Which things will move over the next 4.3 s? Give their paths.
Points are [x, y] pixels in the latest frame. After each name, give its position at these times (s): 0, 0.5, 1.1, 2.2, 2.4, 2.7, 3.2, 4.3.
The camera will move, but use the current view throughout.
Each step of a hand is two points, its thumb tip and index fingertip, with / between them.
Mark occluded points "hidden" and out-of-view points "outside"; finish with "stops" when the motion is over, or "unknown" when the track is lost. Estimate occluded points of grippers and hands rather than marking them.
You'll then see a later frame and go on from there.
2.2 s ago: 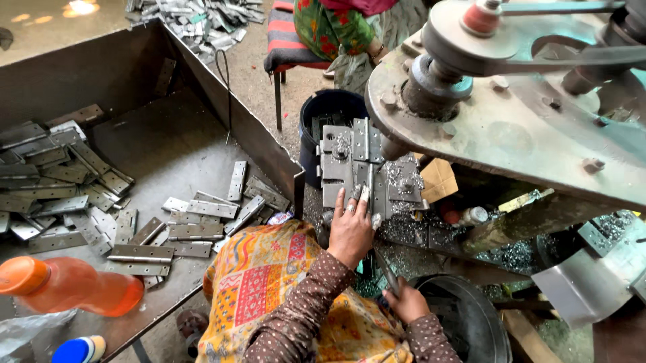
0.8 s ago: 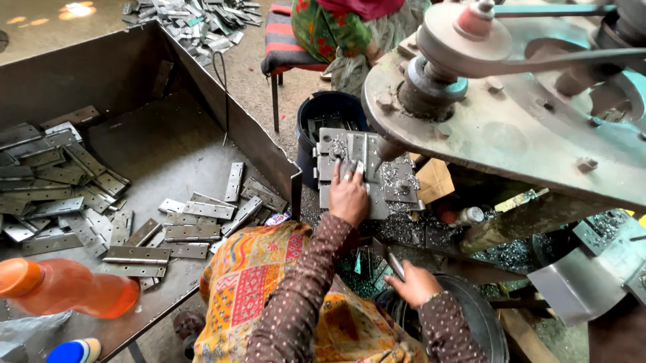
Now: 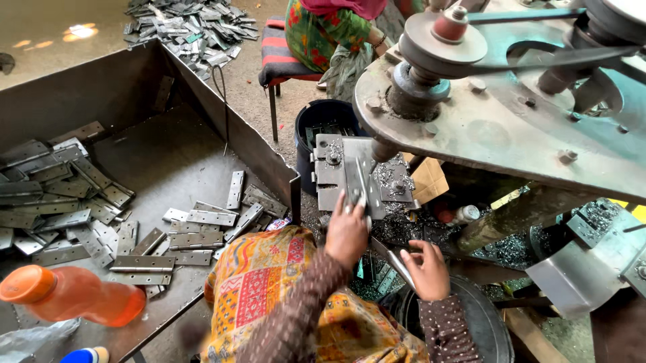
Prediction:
steel butt hinge: [363, 188] [365, 203] [341, 176] [362, 187] [361, 190] [361, 191] [361, 187] [363, 161]
metal drill press lever: [398, 265] [396, 262] [397, 263] [392, 264] [385, 275] stops
left hand: [366, 223]/[363, 218] [364, 208]/[363, 205] [351, 201]/[346, 179] [371, 208]/[354, 195] [364, 211]/[352, 201] [365, 209]/[353, 198] [361, 219]/[353, 213] [361, 197]/[357, 195]
right hand: [403, 254]/[411, 245] [408, 252]/[415, 244] [406, 255]/[411, 247] [397, 264]/[404, 257] [382, 285]/[397, 281] [383, 285]/[401, 275] [380, 290]/[394, 284] [384, 288]/[395, 286]

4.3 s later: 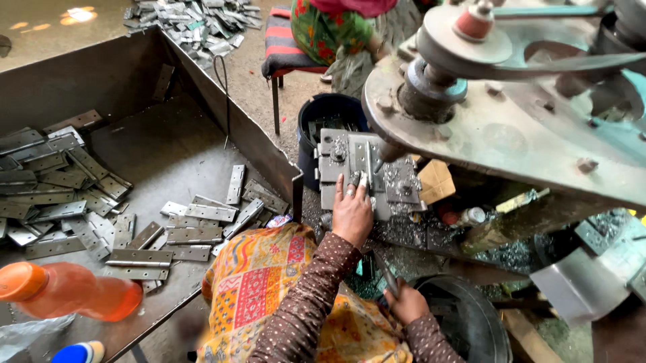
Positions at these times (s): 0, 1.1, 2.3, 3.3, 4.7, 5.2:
steel butt hinge: [194, 235] [177, 223] [354, 198] [368, 195] [363, 168] [367, 156]
metal drill press lever: [388, 276] [402, 270] [392, 270] [391, 269] [384, 282] [387, 280]
left hand: [364, 202]/[360, 199] [200, 209]/[202, 202] [350, 220]/[349, 200] [372, 218]/[362, 207] [363, 199]/[359, 196] [363, 187]/[357, 190]
right hand: [383, 293]/[394, 291] [397, 284]/[401, 269] [387, 282]/[402, 271] [386, 287]/[402, 283] [381, 295]/[393, 293] [384, 293]/[396, 292]

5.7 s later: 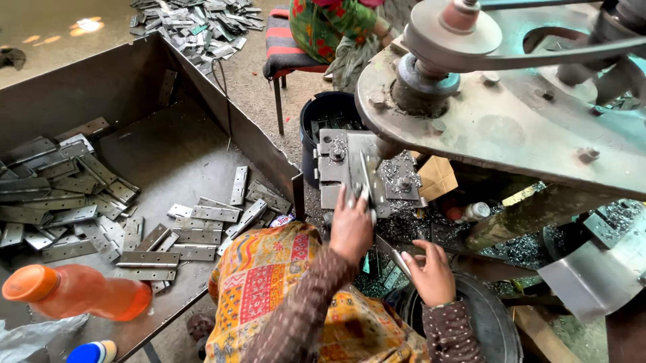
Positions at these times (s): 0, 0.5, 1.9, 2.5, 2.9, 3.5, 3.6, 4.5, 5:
steel butt hinge: [367, 183] [373, 207] [365, 181] [362, 172] [365, 159] [367, 147] stops
steel butt hinge: [215, 214] [215, 214] [215, 214] [215, 214] [215, 214] [215, 214] [215, 214] [208, 210] [211, 201]
metal drill press lever: [398, 260] [397, 258] [389, 269] [390, 271] [392, 264] [395, 267] [394, 272] [413, 257] [413, 256]
left hand: [370, 220]/[366, 219] [376, 214]/[372, 208] [365, 217]/[356, 206] [361, 207]/[356, 198] [363, 191]/[359, 183] [366, 182]/[360, 185] [368, 183]/[364, 187] [216, 207]/[223, 202] [214, 207]/[222, 199]
right hand: [407, 256]/[417, 245] [407, 251]/[419, 239] [385, 285]/[400, 276] [384, 287]/[398, 279] [389, 281]/[402, 277] [393, 281]/[408, 281] [393, 285]/[407, 283] [423, 258]/[432, 248] [419, 256]/[426, 246]

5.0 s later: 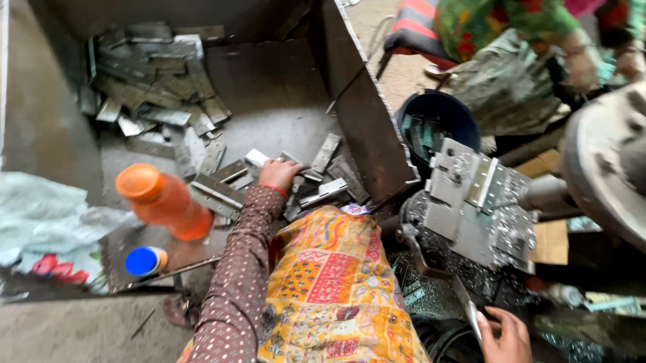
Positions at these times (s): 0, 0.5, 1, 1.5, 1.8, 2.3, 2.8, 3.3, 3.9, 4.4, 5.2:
steel butt hinge: [299, 169] [461, 195] [485, 238] [491, 256] [496, 237] [489, 234] [487, 220] [492, 204] [491, 196] [488, 234] [471, 212]
metal drill press lever: [470, 313] [464, 309] [463, 308] [464, 309] [460, 306] [437, 309] [433, 311] [437, 309] [431, 314] [461, 308] [467, 314]
left hand: [292, 174]/[301, 168] [414, 197]/[429, 186] [444, 245]/[458, 229] [464, 282]/[459, 239] [479, 258]/[460, 233] [457, 259]/[448, 242] [455, 237]/[450, 224] [466, 224]/[461, 209] [458, 215]/[450, 213] [462, 261]/[453, 251] [465, 238]/[466, 226]
right hand: [479, 316]/[489, 310] [472, 321]/[480, 315] [468, 316]/[476, 310] [465, 317]/[473, 312] [464, 316]/[473, 310] [424, 322]/[441, 318] [428, 326]/[439, 325] [434, 323]/[449, 321] [426, 327]/[438, 329] [471, 314]/[489, 304] [479, 314]/[493, 306]

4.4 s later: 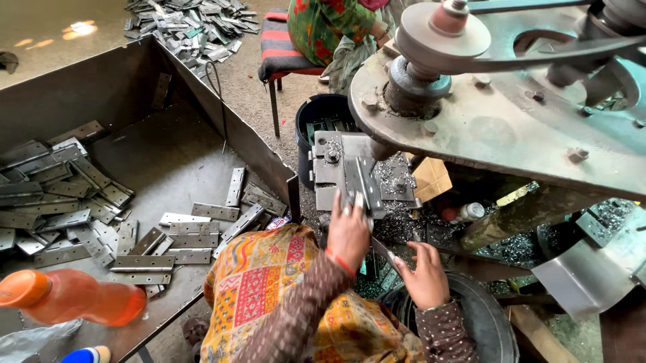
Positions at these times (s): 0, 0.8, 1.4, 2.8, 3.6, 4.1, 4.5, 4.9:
steel butt hinge: [362, 185] [339, 173] [344, 182] [362, 170] [362, 174] [363, 153] [363, 144] [359, 144]
metal drill press lever: [391, 257] [395, 260] [395, 261] [391, 265] [390, 267] [391, 262] [393, 260] [402, 266]
left hand: [367, 217]/[361, 213] [362, 197]/[360, 187] [353, 205]/[346, 193] [360, 199]/[356, 195] [360, 204]/[357, 201] [360, 192]/[358, 191] [360, 178]/[355, 183] [353, 195]/[351, 189]
right hand: [398, 258]/[411, 243] [402, 255]/[413, 243] [402, 257]/[411, 248] [389, 279]/[405, 277] [386, 284]/[402, 282] [386, 280]/[397, 277] [388, 277]/[400, 277] [399, 273]/[411, 266]

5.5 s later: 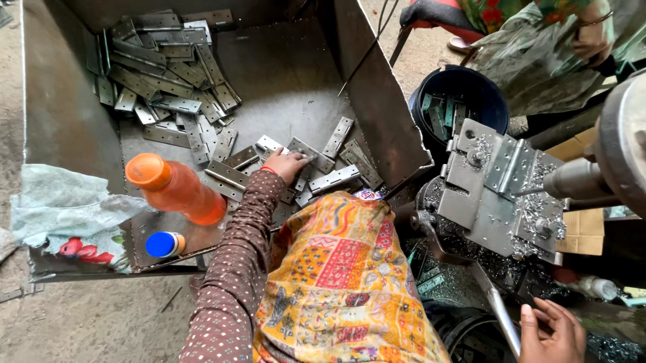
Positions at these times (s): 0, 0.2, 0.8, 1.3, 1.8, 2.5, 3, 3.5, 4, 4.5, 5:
steel butt hinge: [298, 166] [301, 171] [494, 205] [504, 228] [514, 215] [516, 198] [510, 202] [512, 201] [515, 191] [525, 164] [525, 244]
metal drill press lever: [499, 309] [499, 309] [501, 302] [492, 295] [487, 290] [470, 287] [472, 288] [466, 290] [458, 297] [460, 294] [491, 291]
left hand: [295, 165]/[311, 157] [302, 172]/[308, 169] [460, 224]/[491, 226] [494, 257]/[479, 222] [501, 240]/[484, 213] [488, 221]/[486, 200] [487, 227]/[482, 208] [489, 221]/[485, 203] [485, 218]/[479, 207] [491, 194]/[481, 192] [494, 258]/[495, 240]
right hand: [529, 307]/[539, 306] [530, 306]/[541, 303] [519, 306]/[530, 299] [511, 303]/[520, 297] [497, 302]/[511, 296] [459, 308]/[481, 307] [462, 304]/[483, 306] [460, 307]/[481, 308] [454, 313]/[468, 315] [454, 311]/[465, 313] [507, 300]/[524, 292]

